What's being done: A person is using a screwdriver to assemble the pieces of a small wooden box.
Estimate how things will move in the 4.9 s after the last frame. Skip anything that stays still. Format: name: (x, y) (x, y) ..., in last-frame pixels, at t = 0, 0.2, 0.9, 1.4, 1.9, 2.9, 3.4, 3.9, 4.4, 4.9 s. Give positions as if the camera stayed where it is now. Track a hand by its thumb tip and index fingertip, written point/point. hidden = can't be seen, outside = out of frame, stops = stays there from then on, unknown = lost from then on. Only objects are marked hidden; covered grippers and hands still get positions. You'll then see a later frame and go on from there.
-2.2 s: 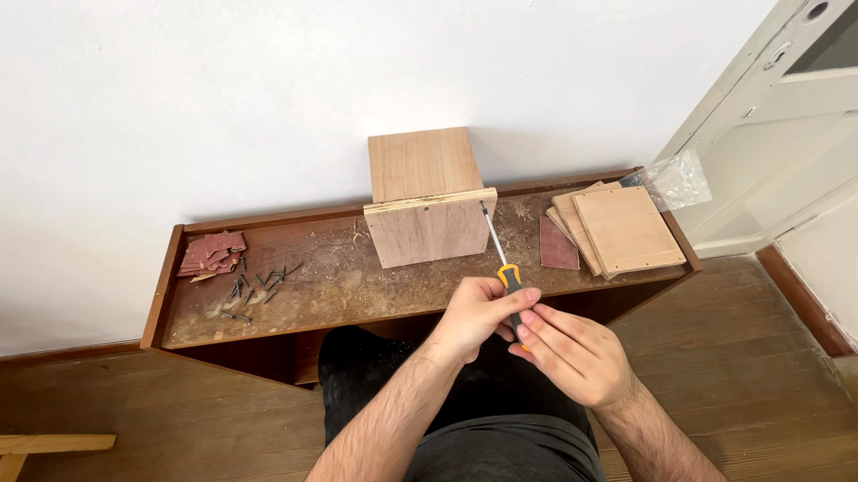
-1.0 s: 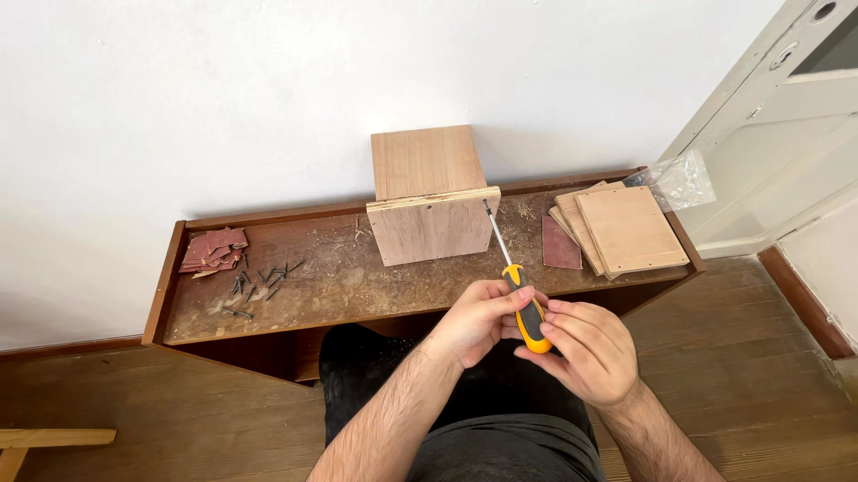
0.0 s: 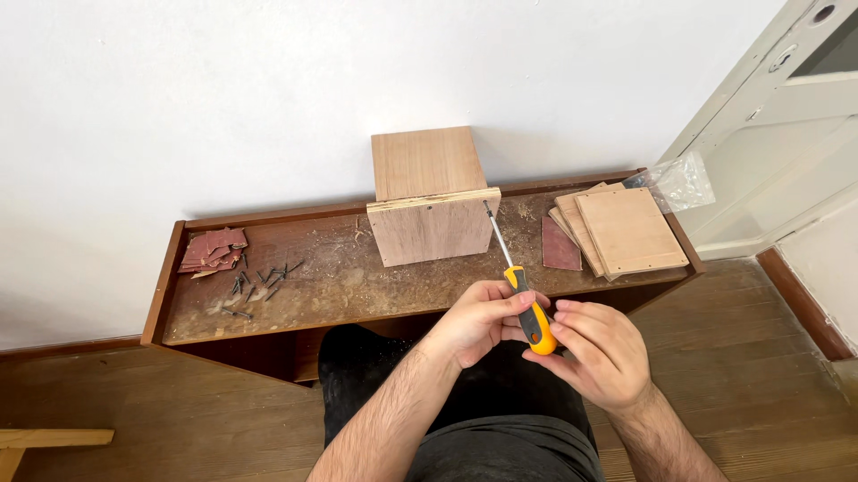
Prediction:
yellow and grey screwdriver: (516, 277) (518, 276) (519, 276) (522, 276) (514, 277) (520, 276) (531, 280) (607, 317) (522, 294) (450, 268)
left hand: (532, 295)/(546, 303) (535, 288)/(541, 305) (542, 293)/(544, 307) (543, 291)/(541, 312) (542, 286)/(534, 310) (491, 214)/(498, 234) (493, 212)/(495, 218) (374, 285)/(375, 289) (320, 257)/(299, 253) (413, 243)/(369, 208)
right hand: (526, 350)/(550, 327) (538, 343)/(544, 331) (535, 344)/(546, 330) (532, 338)/(546, 330) (530, 342)/(537, 329) (551, 338)/(551, 327) (572, 339)/(570, 335) (681, 375)/(715, 348) (545, 353)/(570, 331) (462, 319)/(478, 312)

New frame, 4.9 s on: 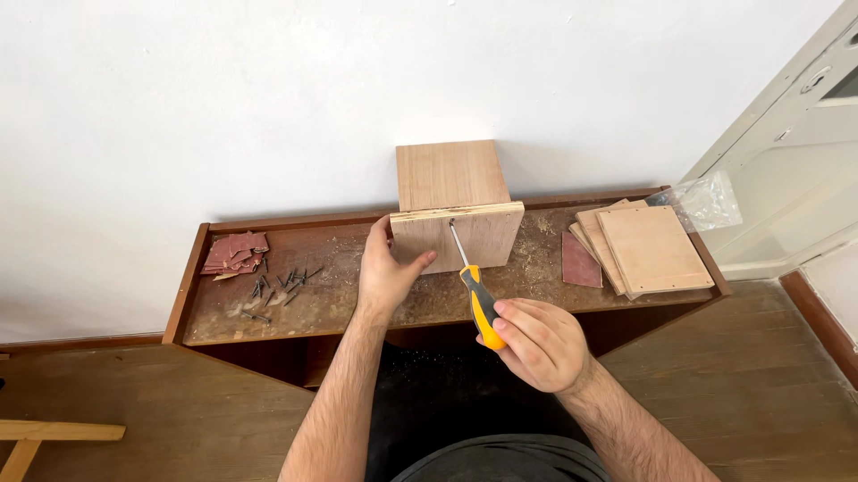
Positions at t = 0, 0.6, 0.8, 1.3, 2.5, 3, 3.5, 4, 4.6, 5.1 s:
yellow and grey screwdriver: (472, 278) (495, 279) (520, 296) (548, 274) (542, 267) (534, 268) (531, 267) (539, 263) stops
thin square plywood panel: (450, 175) (445, 181) (446, 187) (421, 199) stops
black screw: (452, 221) (452, 227) (460, 253) hidden (472, 233) stops
left hand: (432, 252)/(389, 215) (432, 254)/(419, 232) (437, 264)/(424, 248) (448, 272)/(426, 281) (452, 279)/(431, 276) (450, 283)/(431, 275) (450, 282)/(432, 274) (449, 282)/(435, 274) (450, 282)/(433, 268) (424, 241)/(416, 241)
right hand: (482, 330)/(499, 323) (525, 338)/(551, 321) (562, 344)/(590, 322) (610, 298)/(620, 281) (596, 295)/(607, 281) (588, 298)/(599, 287) (587, 291)/(582, 284) (583, 293)/(580, 281) (588, 267)/(572, 262) (580, 267)/(573, 262)

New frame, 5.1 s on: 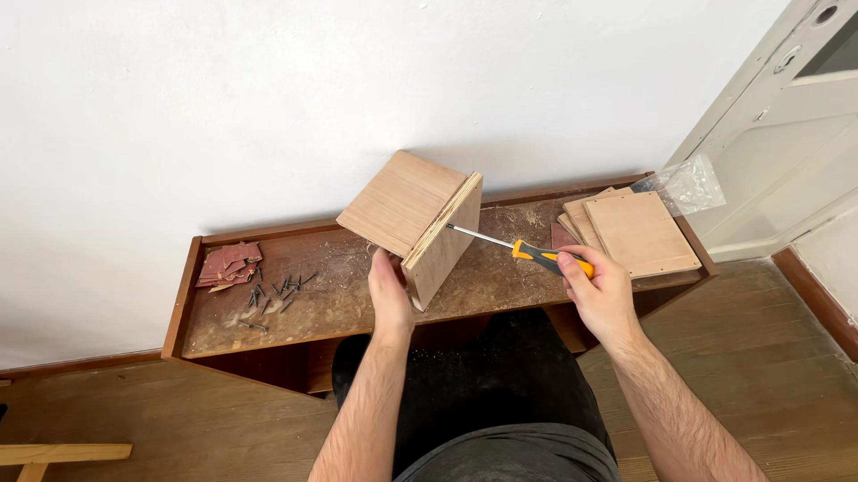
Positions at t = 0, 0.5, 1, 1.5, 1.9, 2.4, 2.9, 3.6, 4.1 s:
right hand: (564, 256)/(557, 253) (558, 256)/(544, 272) (551, 270)/(551, 250) (554, 269)/(561, 240) (547, 276)/(559, 248) (543, 275)/(557, 250) (565, 262)/(570, 237) (566, 263)/(564, 250) (574, 257)/(563, 252)

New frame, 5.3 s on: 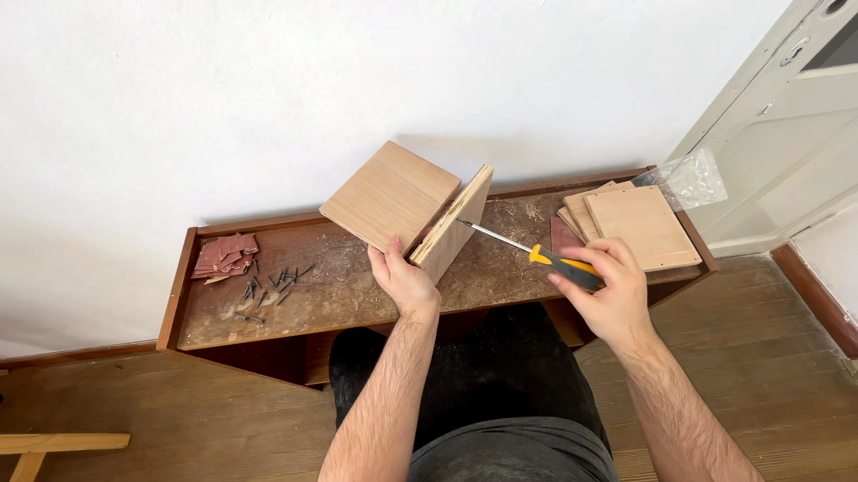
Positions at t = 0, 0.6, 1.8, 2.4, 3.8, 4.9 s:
thin square plywood panel: (390, 198) (392, 196) (346, 315) (485, 361) (647, 228) (639, 231)
left hand: (400, 241)/(384, 226) (398, 240)/(382, 224) (299, 369)/(311, 358) (427, 376)/(439, 375) (647, 268)/(599, 272) (428, 258)/(426, 228)
right hand: (553, 274)/(565, 250) (547, 279)/(547, 266) (543, 274)/(547, 263) (548, 266)/(558, 262) (544, 292)/(560, 279) (572, 255)/(598, 236)

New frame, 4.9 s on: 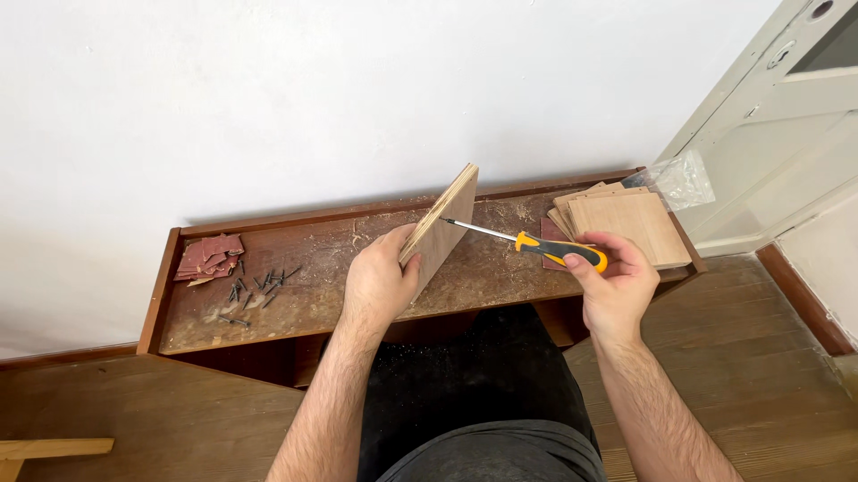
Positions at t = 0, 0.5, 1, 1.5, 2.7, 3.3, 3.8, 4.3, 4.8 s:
thick plywood panel: (440, 232) (441, 233) (450, 220) (453, 213) (445, 228) stops
left hand: (416, 258)/(415, 228) (435, 241)/(421, 212) (447, 237)/(440, 200) (459, 232)/(455, 227) (428, 246)/(425, 222) stops
right hand: (561, 256)/(587, 236) (548, 280)/(565, 257) (557, 273)/(560, 257) (567, 268)/(571, 247) (570, 275)/(592, 244) (622, 246)/(582, 281) (587, 262)/(568, 248) (583, 265)/(592, 238) (578, 260)/(571, 247)

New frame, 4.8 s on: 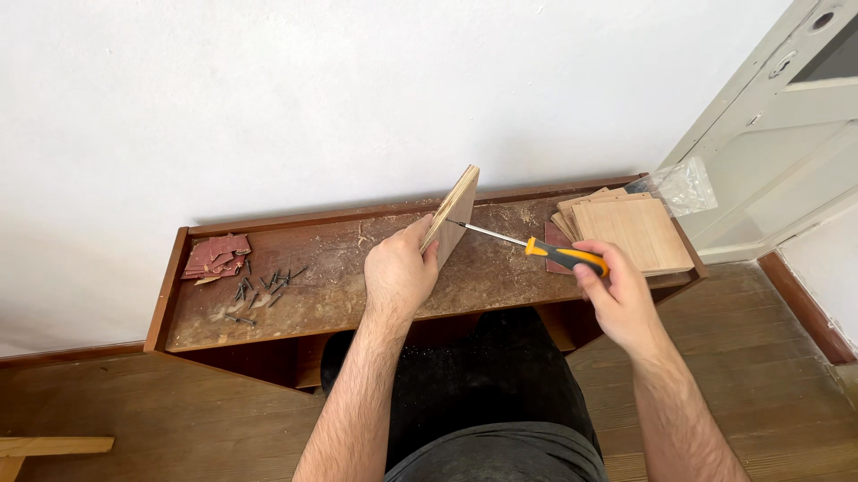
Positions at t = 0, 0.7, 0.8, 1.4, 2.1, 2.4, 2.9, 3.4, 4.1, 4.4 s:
yellow and grey screwdriver: (536, 248) (538, 251) (540, 249) (545, 250) (549, 261) (569, 218) (510, 216) stops
thick plywood panel: (449, 226) (450, 226) (450, 227) (463, 206) (467, 198) (470, 193) (446, 235) stops
left hand: (434, 248)/(430, 221) (435, 247)/(431, 221) (434, 248)/(430, 221) (451, 233)/(462, 224) (454, 225)/(459, 226) (461, 216)/(459, 220) (458, 216)/(450, 212) (254, 279)/(251, 271) (254, 288)/(251, 270) (254, 287)/(251, 273)
right hand: (583, 263)/(576, 250) (571, 275)/(589, 253) (570, 274)/(587, 250) (577, 271)/(591, 254) (568, 274)/(578, 260) (583, 250)/(601, 241) (534, 239)/(527, 223) stops

